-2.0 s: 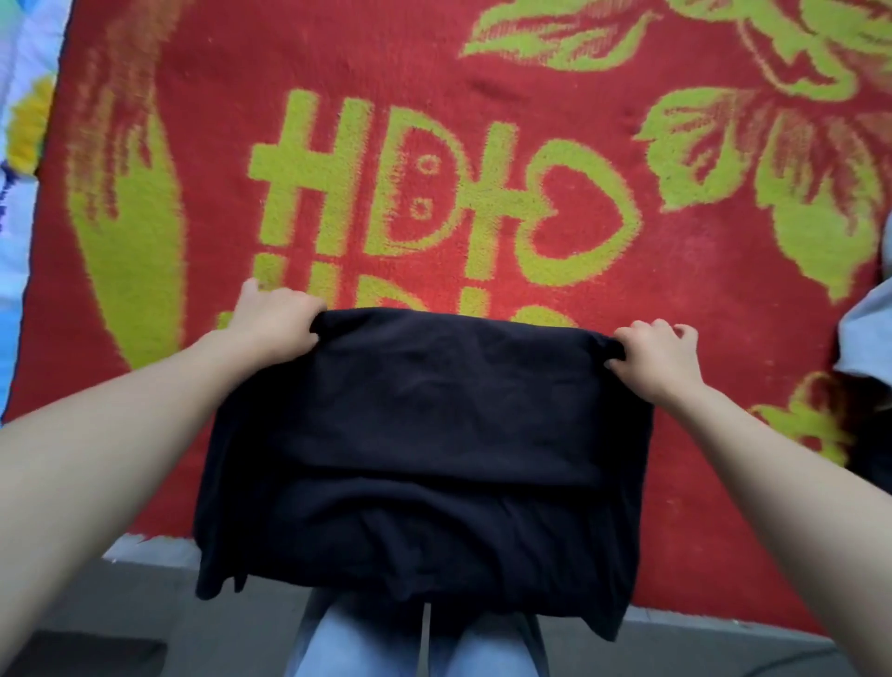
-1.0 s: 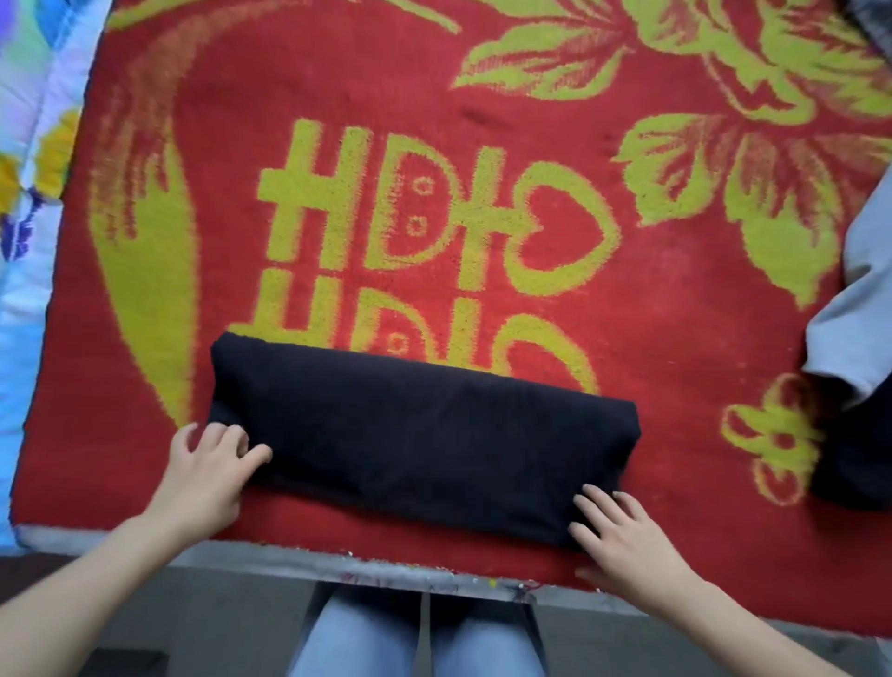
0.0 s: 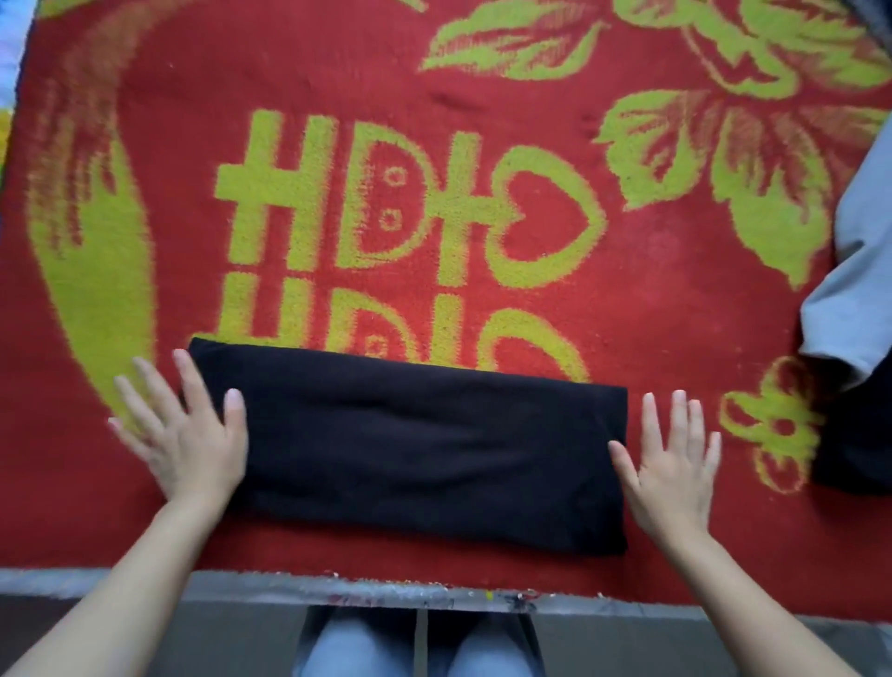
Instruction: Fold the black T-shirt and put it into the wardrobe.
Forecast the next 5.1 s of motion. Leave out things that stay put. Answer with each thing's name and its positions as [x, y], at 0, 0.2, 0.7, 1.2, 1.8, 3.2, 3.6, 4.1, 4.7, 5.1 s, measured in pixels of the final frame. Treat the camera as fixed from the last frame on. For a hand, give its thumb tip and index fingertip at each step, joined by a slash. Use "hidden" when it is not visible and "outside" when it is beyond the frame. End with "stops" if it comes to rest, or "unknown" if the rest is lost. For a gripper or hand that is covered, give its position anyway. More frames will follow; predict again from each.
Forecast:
black T-shirt: [415, 444] [405, 442] [397, 440] [291, 413] [306, 412] hidden hidden hidden hidden hidden
left hand: [233, 393]/[181, 360] [397, 470]/[379, 418] [368, 455]/[338, 406] [185, 421]/[130, 386] [297, 547]/[304, 442] unknown
right hand: [608, 431]/[647, 403] [567, 457]/[638, 454] [537, 439]/[568, 433] [315, 518]/[324, 456] [397, 466]/[343, 461] unknown

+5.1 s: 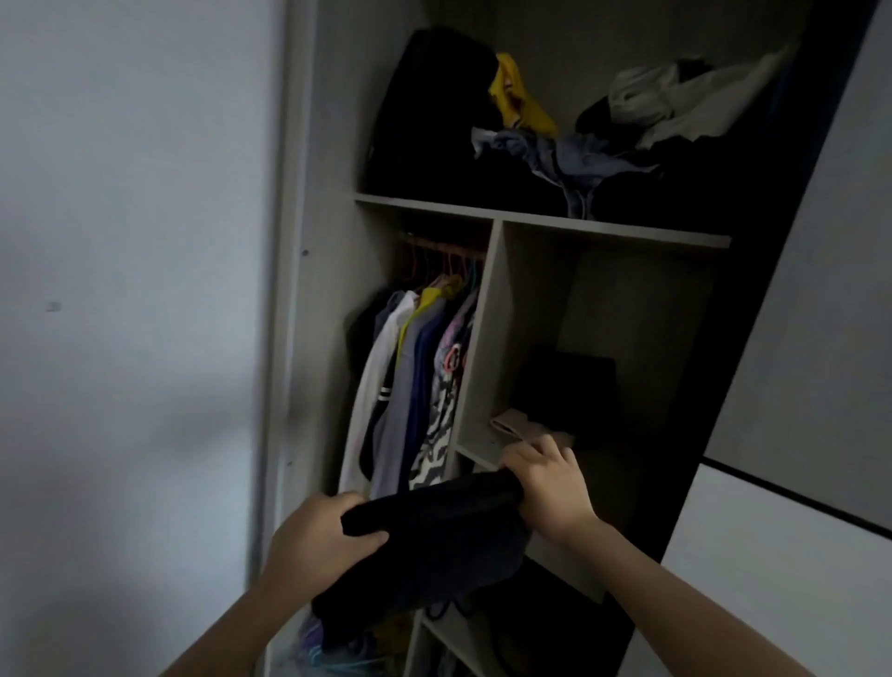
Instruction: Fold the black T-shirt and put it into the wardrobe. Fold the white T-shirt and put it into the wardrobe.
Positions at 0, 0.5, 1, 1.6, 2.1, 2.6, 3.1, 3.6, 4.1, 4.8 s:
black T-shirt: [429, 551] [556, 306] [560, 368] [554, 381] [554, 381] hidden hidden hidden hidden hidden
left hand: [386, 531]/[380, 523] [543, 334]/[558, 313] [554, 417]/[562, 382] [516, 474]/[529, 451] [548, 641]/[583, 602] unknown
right hand: [506, 476]/[495, 464] [615, 270]/[625, 272] [572, 370]/[579, 367] [569, 449]/[587, 435] outside unknown

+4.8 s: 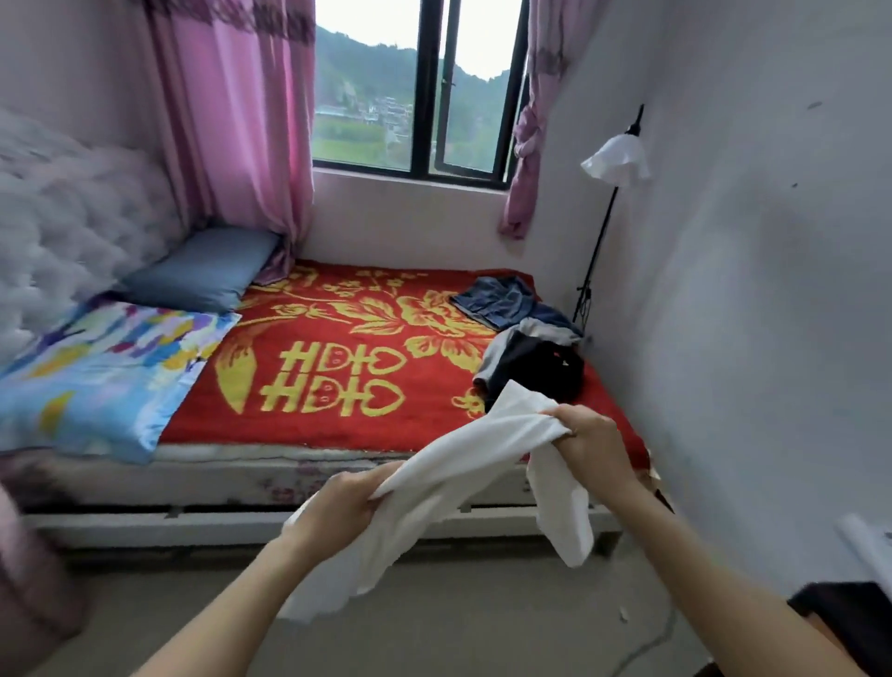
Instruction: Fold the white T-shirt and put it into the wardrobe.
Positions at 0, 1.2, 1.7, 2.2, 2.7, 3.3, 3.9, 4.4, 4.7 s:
white T-shirt: [446, 482] [304, 291] [328, 365] [326, 371] [330, 399] [323, 370] [311, 249] [273, 219] [265, 212]
left hand: [380, 491]/[415, 456] [265, 240]/[248, 236] [286, 353]/[270, 340] [263, 404]/[243, 399] [244, 456]/[267, 434] [244, 387]/[256, 392] [232, 144]/[234, 145] [189, 101]/[188, 101] [176, 92]/[179, 94]
right hand: [546, 431]/[534, 420] [353, 244]/[369, 246] [364, 335]/[367, 339] [316, 376]/[319, 379] [342, 466]/[330, 453] [361, 387]/[353, 388] [370, 155]/[367, 164] [344, 132]/[348, 145] [334, 128]/[334, 136]

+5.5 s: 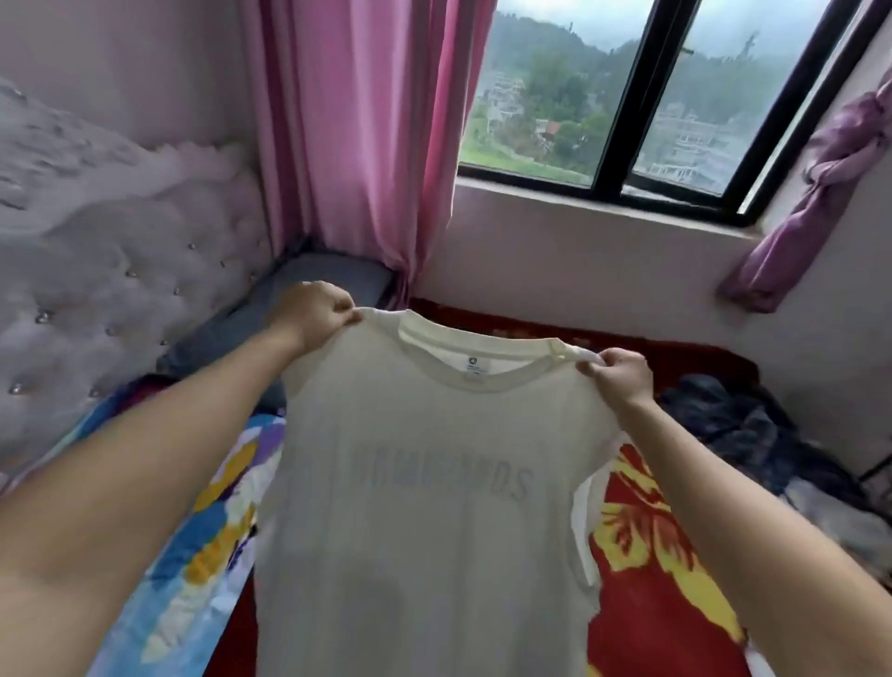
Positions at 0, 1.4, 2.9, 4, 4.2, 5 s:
white T-shirt: [435, 516] [443, 511] [426, 583] [424, 661] [426, 662] outside
left hand: [360, 309]/[354, 317] [391, 373]/[384, 380] [366, 465]/[349, 468] [307, 657]/[308, 640] [392, 608]/[386, 573] [358, 582]/[364, 554]
right hand: [578, 366]/[583, 373] [542, 392]/[551, 398] [525, 486]/[537, 501] outside [484, 625]/[488, 613] [537, 614]/[537, 608]

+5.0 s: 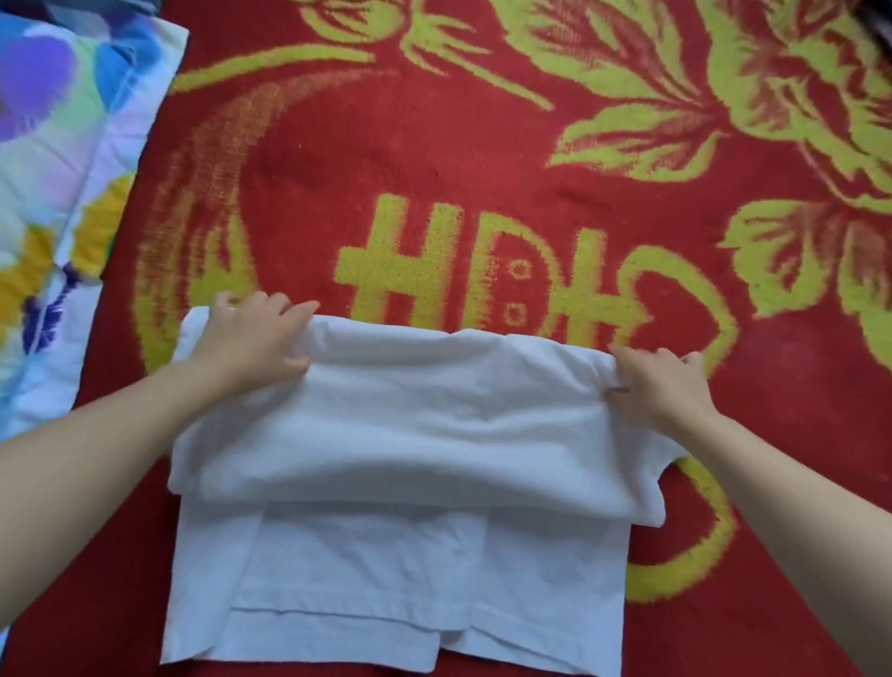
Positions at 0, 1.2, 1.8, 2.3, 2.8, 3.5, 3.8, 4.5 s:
white T-shirt: [418, 475] [429, 493] [413, 492] [405, 488] [195, 505] [270, 461] [274, 456] outside
left hand: [307, 348]/[312, 302] [422, 501]/[411, 425] [320, 461]/[277, 409] [346, 496]/[316, 435] outside [283, 592]/[280, 471] [287, 588]/[281, 469] outside
right hand: [616, 383]/[616, 373] [470, 497]/[480, 451] [621, 480]/[684, 453] [608, 514]/[614, 498] [79, 549]/[135, 425] [374, 495]/[328, 497] [353, 492]/[324, 493] unknown

